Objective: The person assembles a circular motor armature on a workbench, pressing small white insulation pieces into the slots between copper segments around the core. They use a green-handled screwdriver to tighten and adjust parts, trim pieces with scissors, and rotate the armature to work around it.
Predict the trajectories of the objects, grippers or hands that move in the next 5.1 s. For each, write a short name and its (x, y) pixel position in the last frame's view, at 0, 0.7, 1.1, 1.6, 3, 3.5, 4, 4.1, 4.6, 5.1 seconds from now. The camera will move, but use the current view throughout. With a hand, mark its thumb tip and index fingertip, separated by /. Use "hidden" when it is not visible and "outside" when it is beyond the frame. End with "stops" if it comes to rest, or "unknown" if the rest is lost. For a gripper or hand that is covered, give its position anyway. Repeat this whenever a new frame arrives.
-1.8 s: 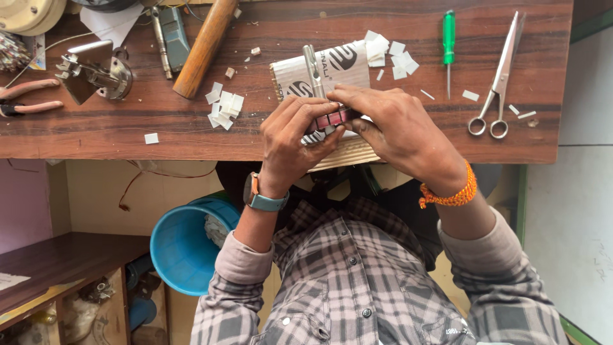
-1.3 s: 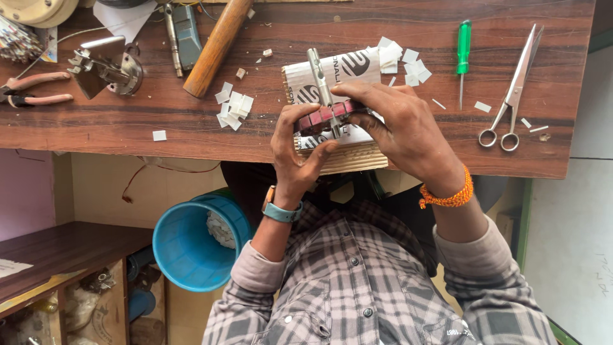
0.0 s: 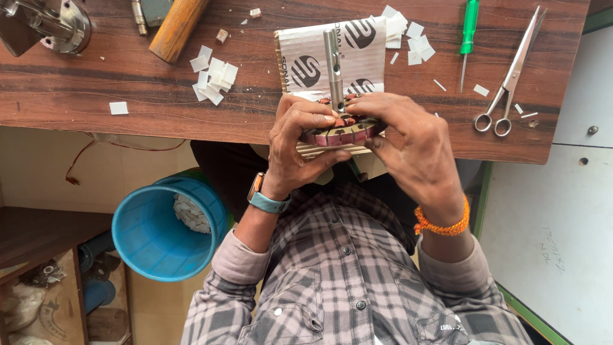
round motor armature with steel shaft: (341, 126) (342, 127) (336, 124) (330, 104) (335, 89) (335, 90) (327, 125) (325, 131) (327, 129) (333, 115)
left hand: (352, 155)/(331, 120) (346, 143)/(328, 128) (344, 140)/(321, 123) (326, 120)/(321, 94) (337, 114)/(321, 79) (342, 108)/(327, 81) (320, 146)/(313, 123) (318, 154)/(313, 130) (309, 153)/(331, 126) (327, 143)/(326, 94)
right hand: (361, 140)/(355, 105) (357, 143)/(357, 106) (347, 133)/(352, 103) (351, 110)/(348, 80) (362, 91)/(362, 64) (359, 93)/(364, 59) (350, 131)/(359, 113) (345, 139)/(356, 125) (347, 139)/(358, 122) (354, 122)/(360, 99)

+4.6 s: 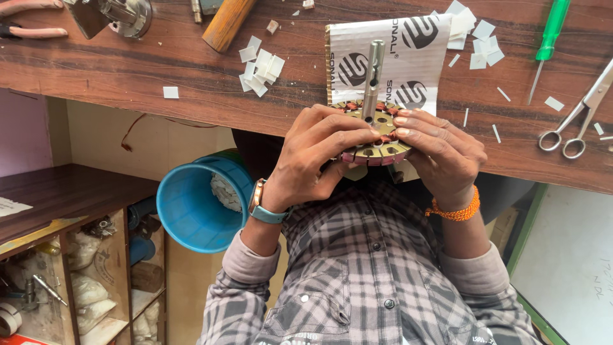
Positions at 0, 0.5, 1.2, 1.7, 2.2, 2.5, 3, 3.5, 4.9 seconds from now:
round motor armature with steel shaft: (369, 134) (377, 121) (381, 124) (385, 133) (388, 127) (390, 124) (389, 130) (391, 128) (394, 95)
green-handled screwdriver: (546, 48) (546, 48) (544, 29) outside (533, 168) (501, 175) (466, 185) (453, 175) (477, 102)
left hand: (347, 157)/(374, 133) (367, 148)/(373, 100) (384, 139)/(369, 113) (381, 155)/(380, 126) (366, 145)/(388, 123) (372, 138)/(393, 119) (375, 153)/(386, 106) (381, 154)/(396, 117) (406, 111)/(402, 79)
right hand: (389, 146)/(403, 129) (399, 127)/(409, 105) (519, 38)/outside outside (517, 178)/(563, 144) (482, 169)/(586, 155) (460, 183)/(528, 166) (434, 168)/(482, 157) (463, 101)/(495, 76)

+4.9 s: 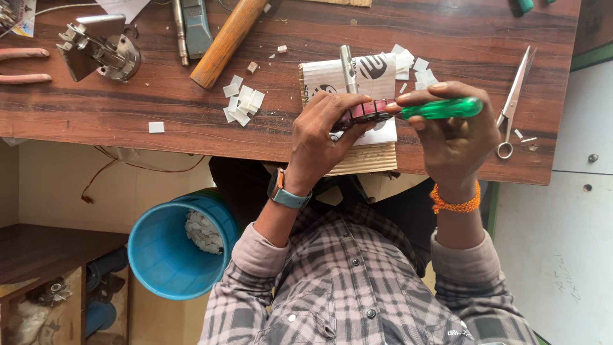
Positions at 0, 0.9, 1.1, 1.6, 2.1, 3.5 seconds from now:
green-handled screwdriver: (426, 111) (453, 105) (445, 102) (440, 103) (440, 103) (399, 90)
left hand: (373, 126)/(367, 98) (368, 119)/(371, 62) (369, 123)/(365, 58) (368, 122)/(371, 65) (374, 120)/(383, 82) (365, 115)/(365, 95)
right hand: (416, 110)/(435, 89) (447, 109)/(465, 88) (439, 107)/(457, 86) (431, 106)/(451, 85) (428, 108)/(449, 85) (387, 95)/(396, 77)

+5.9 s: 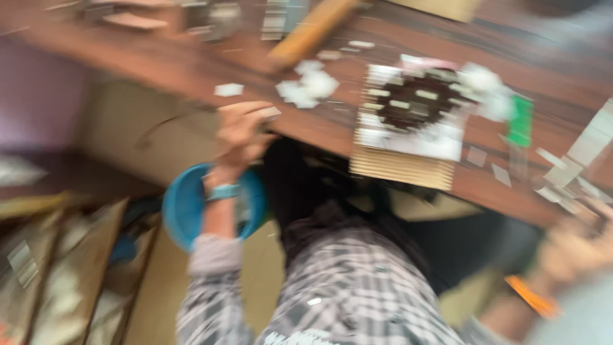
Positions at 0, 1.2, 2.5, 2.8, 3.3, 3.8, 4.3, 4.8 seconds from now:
steel scissors: (578, 165) (566, 232) (431, 208) (431, 207) (445, 212) (511, 208) (493, 215) (530, 240)
small white insulation piece: hidden hidden (425, 178) (425, 176) (428, 176) (422, 210) hidden hidden
left hand: (274, 133)/(269, 112) (351, 175)/(363, 177) (426, 172)/(424, 172) (425, 170)/(425, 171) (429, 169)/(436, 169) (422, 213)/(425, 195) (429, 218)/(433, 212) (435, 204)/(442, 199)
right hand: (567, 208)/(592, 209) (533, 249)/(559, 233) (410, 267)/(403, 226) (412, 264)/(405, 229) (425, 255)/(421, 240) (430, 215)/(437, 198) (427, 211)/(436, 199) (436, 205)/(456, 197)

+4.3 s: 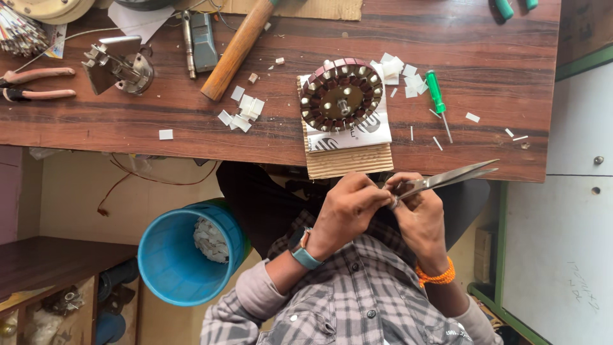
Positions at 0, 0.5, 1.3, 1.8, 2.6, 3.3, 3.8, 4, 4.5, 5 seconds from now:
steel scissors: (436, 181) (463, 195) (378, 201) (375, 198) (379, 198) (384, 195) (380, 194) (383, 198) (495, 117) (485, 115)
small white insulation piece: hidden hidden (367, 167) (363, 166) (364, 164) (364, 154) (369, 160) (362, 157) (336, 173) (356, 175)
left hand: (386, 201)/(387, 194) (385, 187)/(390, 180) (364, 162)/(366, 155) (359, 159)/(362, 157) (362, 157)/(363, 156) (359, 156)/(362, 141) (365, 160)/(367, 153) (357, 151)/(361, 146) (332, 172)/(333, 167) (353, 176)/(349, 175)
right hand: (386, 194)/(390, 181) (388, 187)/(402, 175) (378, 256)/(359, 220) (376, 257)/(360, 221) (379, 251)/(371, 235) (377, 251)/(365, 216) (375, 253)/(367, 224) (387, 245)/(379, 229) (507, 153)/(516, 129) (365, 176)/(361, 164)

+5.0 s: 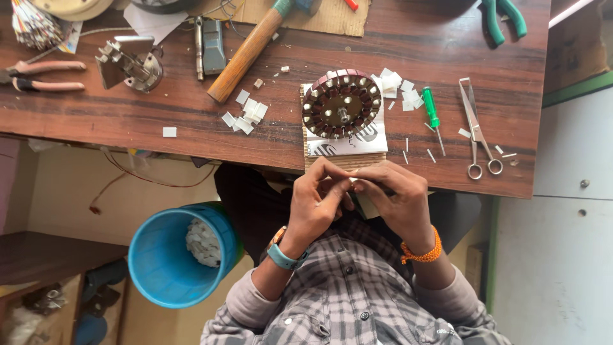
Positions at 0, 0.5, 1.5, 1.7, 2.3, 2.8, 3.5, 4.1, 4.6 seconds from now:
small white insulation piece: (352, 180) (361, 189) (367, 183) (363, 186) (352, 191) (354, 186) (361, 198) (379, 181) (399, 176)
left hand: (349, 181)/(346, 180) (356, 192)/(357, 187) (363, 187)/(362, 177) (356, 179)/(359, 171) (348, 194)/(350, 188) (351, 185)/(348, 180) (356, 204)/(358, 186) (343, 142)/(334, 121) (324, 109)/(333, 94)
right hand: (360, 181)/(357, 169) (366, 191)/(368, 188) (369, 181)/(375, 171) (366, 178)/(369, 173) (356, 192)/(361, 188) (357, 184)/(360, 179) (366, 196)/(366, 194) (386, 180)/(385, 178) (405, 177)/(405, 176)

